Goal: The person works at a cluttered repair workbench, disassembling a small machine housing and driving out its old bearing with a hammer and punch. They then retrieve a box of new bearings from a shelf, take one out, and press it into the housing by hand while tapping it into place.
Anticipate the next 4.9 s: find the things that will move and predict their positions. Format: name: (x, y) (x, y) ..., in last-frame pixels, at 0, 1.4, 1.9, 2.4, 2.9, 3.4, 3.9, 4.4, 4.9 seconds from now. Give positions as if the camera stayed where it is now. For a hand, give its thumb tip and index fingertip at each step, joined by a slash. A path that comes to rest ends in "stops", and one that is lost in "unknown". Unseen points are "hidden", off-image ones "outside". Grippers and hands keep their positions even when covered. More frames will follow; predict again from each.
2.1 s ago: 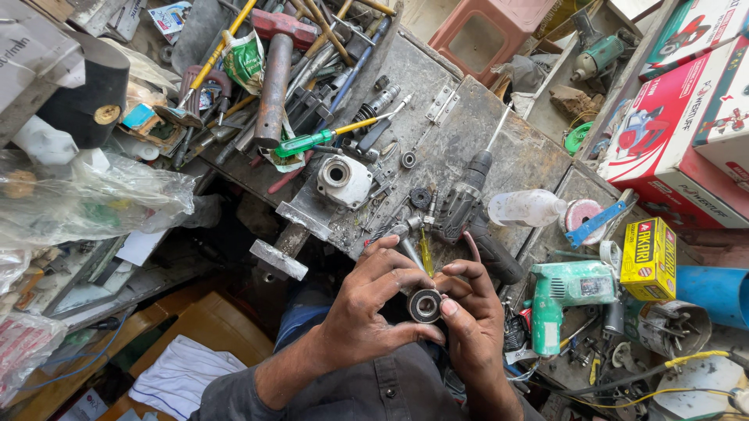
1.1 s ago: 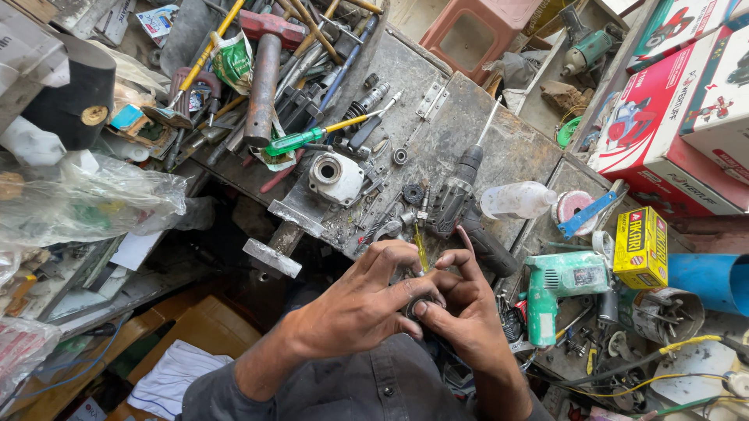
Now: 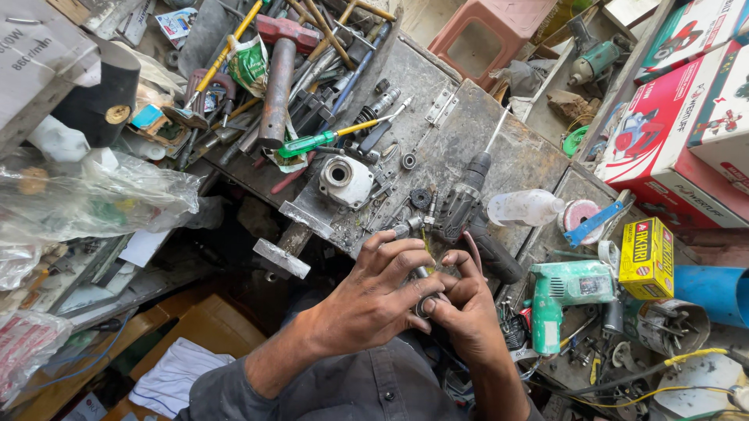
old steel ball bearing: (426, 304) (424, 294) (421, 297) (420, 297) (411, 287) (345, 277) (171, 342) outside outside
left hand: (424, 325)/(440, 285) (425, 310)/(430, 270) (420, 314)/(427, 274) (426, 317)/(427, 275) (424, 312)/(413, 268) (365, 299)/(330, 264) (188, 361)/(118, 348) outside outside
right hand: (429, 305)/(444, 263) (425, 295)/(451, 259) (424, 294)/(450, 261) (426, 297)/(443, 256) (426, 293)/(433, 248) (362, 283)/(363, 232) (196, 336)/(187, 282) outside outside

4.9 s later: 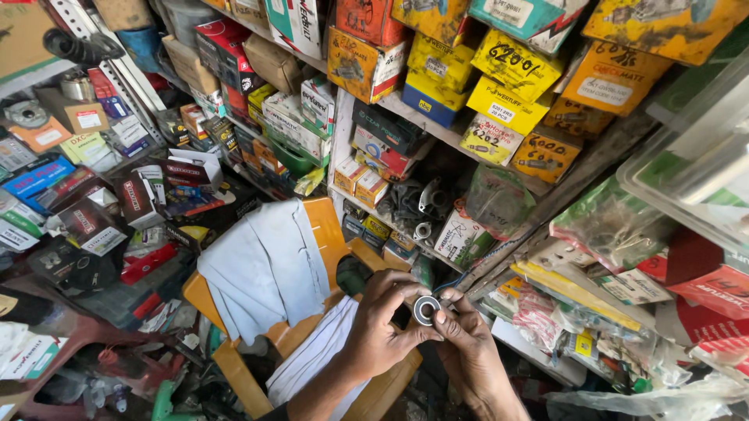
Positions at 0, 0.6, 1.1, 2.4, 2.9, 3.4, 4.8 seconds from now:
old steel ball bearing: (427, 310) (409, 327) (412, 335) (413, 335) (409, 336) stops
left hand: (442, 337)/(425, 294) (417, 350)/(411, 306) (419, 358)/(415, 313) (416, 357)/(421, 314) (420, 362)/(415, 314) (425, 358)/(407, 316) (416, 357)/(407, 314)
right hand: (443, 315)/(440, 294) (419, 328)/(418, 305) (420, 335)/(421, 306) (413, 335)/(418, 307) (412, 335)/(419, 307) (410, 333)/(419, 306) (410, 332)/(415, 300)

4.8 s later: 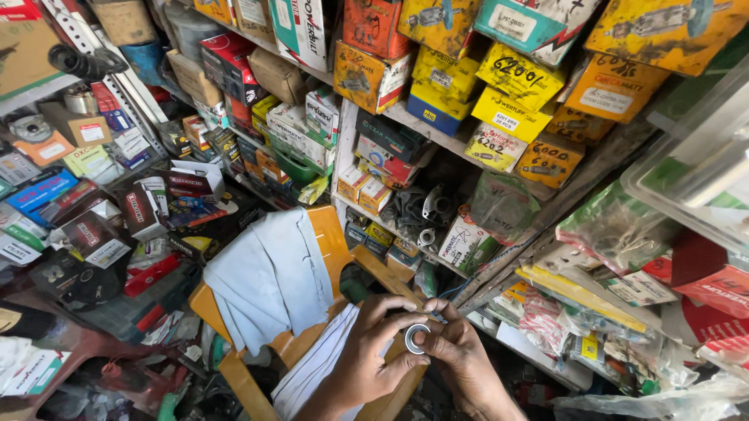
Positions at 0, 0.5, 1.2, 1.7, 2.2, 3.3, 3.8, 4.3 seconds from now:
old steel ball bearing: (418, 338) (410, 345) (413, 342) (410, 344) (412, 347) (414, 343) (422, 363) (427, 363)
left hand: (428, 363)/(418, 320) (419, 368)/(413, 325) (427, 365)/(416, 322) (427, 364)/(404, 328) (423, 368)/(414, 327) (430, 362)/(421, 326) (430, 384)/(430, 346) (440, 382)/(436, 345)
right hand: (421, 338)/(424, 306) (412, 343)/(415, 313) (416, 343)/(418, 313) (413, 345)/(417, 316) (414, 347)/(419, 318) (436, 342)/(406, 320) (439, 358)/(415, 336) (447, 358)/(419, 343)

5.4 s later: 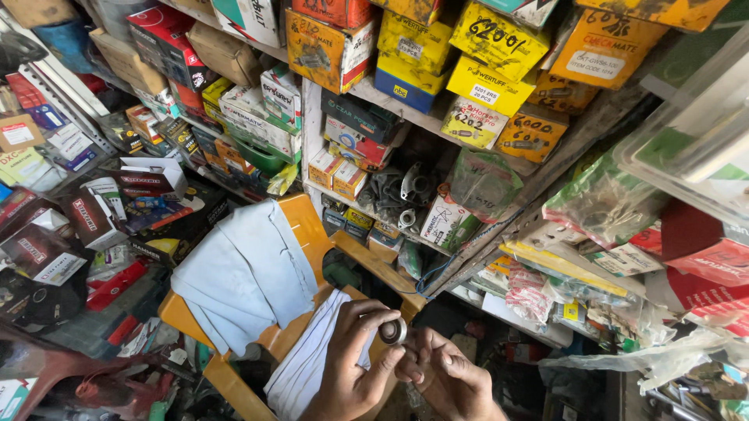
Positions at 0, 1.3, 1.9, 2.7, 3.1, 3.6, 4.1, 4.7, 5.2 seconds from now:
old steel ball bearing: (393, 331) (504, 155) hidden hidden hidden hidden hidden hidden hidden
white and yellow Horse King Pro box: (473, 123) (473, 123) (472, 127) (460, 139) (434, 174) (385, 251) (395, 270) (387, 279) (403, 291)
yellow Powertuff 6201 box: (489, 88) (489, 88) (489, 88) (487, 87) (480, 95) (478, 97) (464, 98) (461, 108) (444, 111)
yellow box marked 6200: (500, 41) (500, 41) (500, 41) (500, 41) (506, 77) (503, 75) (491, 64) (490, 91) (470, 66)
left hand: (403, 350)/(392, 311) (477, 148)/(447, 102) (495, 146)/(456, 99) (479, 168)/(440, 119) (439, 220)/(393, 173) (383, 291)/(347, 247) (390, 305)/(363, 264) (383, 313)/(357, 273) (394, 323)/(370, 276)
right hand: (451, 359)/(426, 357) (483, 137)/(544, 114) (506, 127)/(530, 93) (504, 119)/(532, 88) (497, 129)/(523, 93) (496, 133)/(526, 88) (504, 120)/(515, 113) (485, 131)/(519, 116) (481, 132)/(492, 143)

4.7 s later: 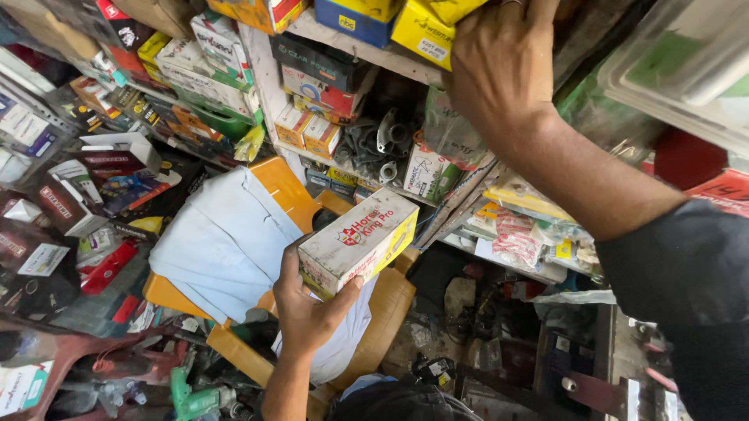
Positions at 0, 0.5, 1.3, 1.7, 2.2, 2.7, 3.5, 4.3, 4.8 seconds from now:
old steel ball bearing: hidden hidden hidden hidden hidden hidden (508, 273) outside outside
white and yellow Horse King Pro box: (358, 242) (377, 252) (347, 247) (349, 203) (380, 93) (389, 79) (456, 295) outside outside
yellow Powertuff 6201 box: (425, 35) (406, 42) (406, 54) (407, 60) (412, 60) (412, 60) (412, 60) hidden hidden
yellow box marked 6200: (454, 7) outside (430, 2) (427, 24) (423, 28) (431, 12) (417, 19) hidden hidden
left hand: (357, 277)/(327, 239) (370, 286)/(342, 240) (340, 283)/(311, 240) (339, 223)/(312, 170) (371, 106)/outside (383, 89)/outside (431, 289)/(429, 219) (611, 398)/outside outside
right hand: (456, 61)/(495, 38) (452, 63)/(465, 75) (449, 73)/(456, 88) (439, 86)/(462, 97) (419, 62)/(466, 70) (432, 41)/(465, 66) (466, 351)/(503, 283) outside outside

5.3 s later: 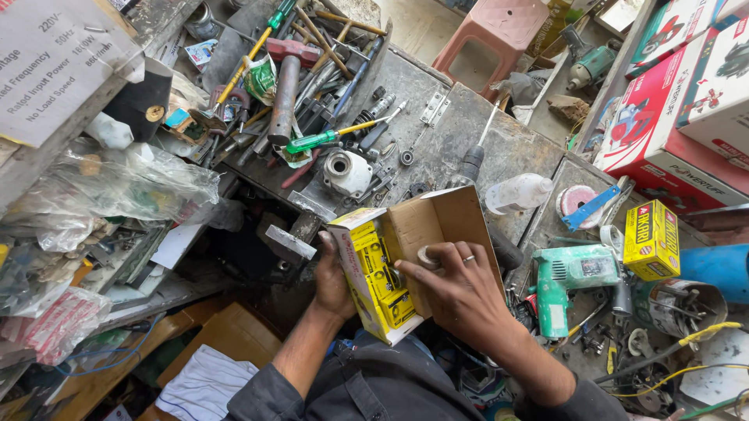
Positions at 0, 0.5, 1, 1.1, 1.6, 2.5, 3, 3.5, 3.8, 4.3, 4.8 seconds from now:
old steel ball bearing: (427, 256) (388, 272) (395, 278) (398, 280) (400, 282) hidden hidden hidden hidden hidden hidden
white and yellow Horse King Pro box: (392, 269) (395, 272) (395, 274) (396, 274) (392, 274) (396, 272) (394, 276) (378, 265) (349, 250) (296, 242) (306, 242)
new bearing in plastic wrapper: hidden hidden hidden hidden hidden hidden hidden (436, 244) (463, 227) (422, 221) (425, 225)
left hand: (320, 235)/(374, 220) (330, 237)/(382, 227) (328, 239)/(379, 230) (329, 240)/(379, 230) (325, 237)/(376, 228) (329, 239)/(376, 231) (340, 241)/(385, 235) (304, 238)/(349, 226) (256, 241)/(301, 220) (191, 256)/(230, 219) (202, 255)/(238, 220)
right hand: (425, 289)/(403, 261) (383, 314)/(372, 281) (380, 312)/(375, 289) (381, 314)/(378, 292) (381, 314)/(382, 300) (380, 291)/(379, 277) (396, 255)/(396, 245) (446, 254)/(452, 253) (467, 242)/(474, 241) (432, 237)/(431, 231) (428, 245)/(434, 225)

